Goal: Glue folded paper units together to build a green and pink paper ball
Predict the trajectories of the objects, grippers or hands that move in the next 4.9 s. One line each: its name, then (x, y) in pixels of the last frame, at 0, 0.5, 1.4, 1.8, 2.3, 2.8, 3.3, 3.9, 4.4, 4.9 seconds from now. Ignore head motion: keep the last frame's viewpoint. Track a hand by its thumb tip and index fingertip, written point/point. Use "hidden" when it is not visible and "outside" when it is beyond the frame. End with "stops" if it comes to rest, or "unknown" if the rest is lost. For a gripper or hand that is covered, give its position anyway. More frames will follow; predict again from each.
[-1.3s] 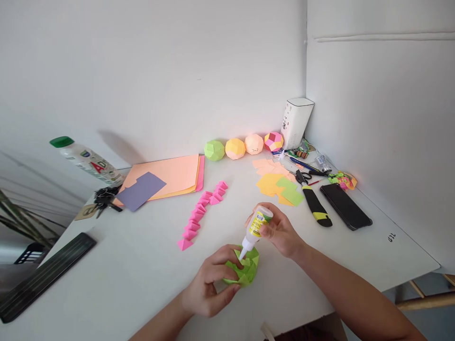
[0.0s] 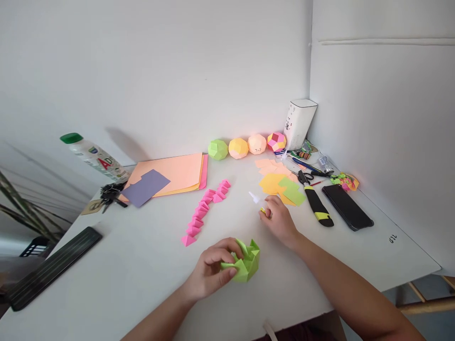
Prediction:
half-built green paper ball: (243, 260) (240, 258) (242, 255) (240, 267) (235, 266) (240, 277) (248, 261) (234, 241) (229, 240) (233, 251)
green folded paper unit: hidden hidden (245, 231) (242, 243) (239, 245) (244, 231) (248, 223) (251, 219) (245, 229) (242, 235)
left hand: (236, 269)/(235, 273) (233, 260)/(231, 266) (234, 256)/(231, 262) (229, 253)/(230, 256) (226, 247)/(228, 250) (222, 259)/(228, 224) (241, 283)/(238, 229) (243, 261)/(226, 216) (225, 241)/(229, 214) (223, 230)/(239, 221)
right hand: (264, 213)/(270, 218) (244, 232)/(251, 244) (247, 226)/(250, 230) (244, 240)/(247, 240) (242, 245)/(244, 244) (245, 232)/(247, 231) (248, 223)/(251, 227) (251, 221)/(250, 224) (247, 231)/(243, 232) (245, 237)/(246, 240)

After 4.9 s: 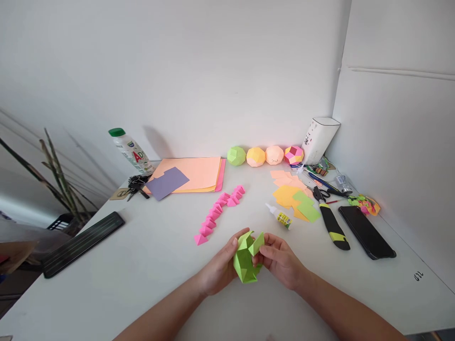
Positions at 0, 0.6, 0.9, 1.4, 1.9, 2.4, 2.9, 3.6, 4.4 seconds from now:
half-built green paper ball: (246, 259) (245, 254) (245, 254) (245, 252) (244, 249) (244, 249) (242, 248) (243, 259) (246, 285)
green folded paper unit: (257, 244) (252, 251) (252, 253) (251, 254) (250, 255) (251, 255) (251, 257) (254, 257) (257, 264)
left hand: (237, 236)/(253, 230) (237, 240)/(245, 228) (237, 240)/(245, 228) (236, 244)/(241, 227) (236, 243)/(240, 225) (237, 243)/(239, 225) (235, 242)/(236, 224) (240, 245)/(243, 229) (249, 266)/(245, 260)
right hand: (260, 247)/(260, 250) (254, 255)/(257, 254) (252, 258)/(256, 256) (251, 260)/(258, 258) (250, 261)/(255, 259) (250, 259)/(260, 263) (248, 259)/(260, 266) (252, 262)/(259, 262) (257, 271)/(266, 262)

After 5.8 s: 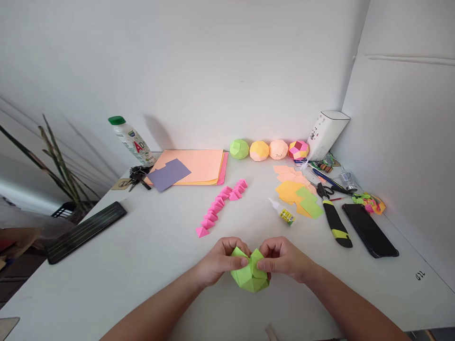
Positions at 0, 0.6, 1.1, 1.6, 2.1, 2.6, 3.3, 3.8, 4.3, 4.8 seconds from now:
half-built green paper ball: (250, 272) (249, 271) (250, 276) (251, 274) (251, 273) (244, 263) (251, 280) stops
left hand: (248, 263)/(245, 260) (249, 260)/(246, 256) (249, 274)/(248, 273) (249, 273)/(244, 271) (251, 272)/(246, 268) (246, 255)/(245, 255) (249, 266)/(249, 262) (252, 276)/(250, 274) (251, 278)/(243, 277) (251, 284)/(249, 280)
right hand: (258, 266)/(263, 264) (254, 267)/(263, 265) (253, 270)/(262, 267) (252, 265)/(263, 266) (251, 264)/(262, 266) (254, 275)/(252, 261) (261, 293)/(256, 271) (260, 293)/(259, 267) (257, 289)/(258, 268) (258, 286)/(257, 270)

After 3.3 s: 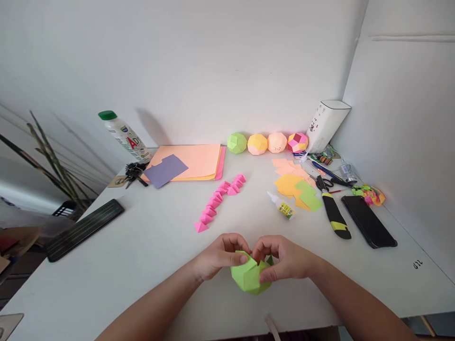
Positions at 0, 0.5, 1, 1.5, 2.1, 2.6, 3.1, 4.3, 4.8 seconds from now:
half-built green paper ball: (250, 273) (248, 274) (250, 273) (249, 273) (249, 257) (250, 255) (248, 242) (245, 243) (250, 263)
left hand: (248, 259)/(248, 255) (251, 269)/(249, 267) (249, 270)/(243, 270) (250, 276)/(248, 273) (236, 229)/(252, 242) (243, 256)/(245, 251) (238, 248)/(246, 223) (248, 271)/(249, 218) (248, 275)/(256, 238)
right hand: (260, 285)/(255, 264) (259, 285)/(258, 260) (256, 281)/(257, 260) (257, 278)/(256, 263) (259, 260)/(261, 250) (262, 257)/(260, 242) (263, 248)/(262, 230) (251, 259)/(250, 242) (278, 217)/(267, 225)

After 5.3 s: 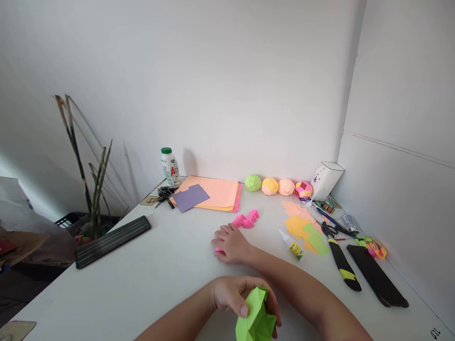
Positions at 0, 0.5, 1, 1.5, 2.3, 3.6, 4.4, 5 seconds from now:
glue bottle with yellow label: (293, 246) (293, 246) (293, 246) (289, 246) (286, 264) (293, 262) (291, 268) (291, 271)
half-built green paper ball: (255, 316) (256, 315) (264, 304) (265, 289) (266, 281) (258, 258) (265, 262) (265, 291)
bunch of pink folded paper units: (240, 224) (258, 237) (266, 238) (266, 244) stops
left hand: (246, 316)/(276, 310) (248, 312)/(275, 305) (257, 299)/(274, 279) (266, 308)/(271, 263) (265, 296)/(264, 256) (246, 243)/(264, 245) (264, 263)/(270, 251) (255, 256)/(262, 250)
right hand: (214, 252)/(212, 245) (237, 214)/(245, 206) (252, 242)/(251, 234) (288, 251)/(287, 239) (272, 276)/(276, 270) (278, 268)/(280, 259) (277, 277)/(278, 273) (281, 289)/(279, 279)

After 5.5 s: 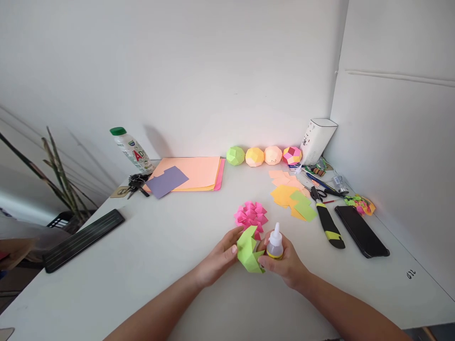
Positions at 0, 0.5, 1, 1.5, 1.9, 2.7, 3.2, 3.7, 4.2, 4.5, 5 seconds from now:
glue bottle with yellow label: (275, 244) (269, 250) (269, 261) (269, 262) (264, 252) (271, 253) (271, 258) stops
half-built green paper ball: (250, 250) (243, 270) (243, 267) (240, 276) (240, 275) (239, 286) (243, 288) stops
right hand: (259, 259)/(265, 249) (259, 273)/(261, 259) (257, 279)/(260, 267) (259, 283)/(260, 270) (260, 272)/(260, 249) (276, 260)/(267, 246) (269, 270)/(267, 254) (269, 270)/(268, 255) (268, 271)/(267, 258) (268, 275)/(270, 262) (267, 272)/(267, 262)

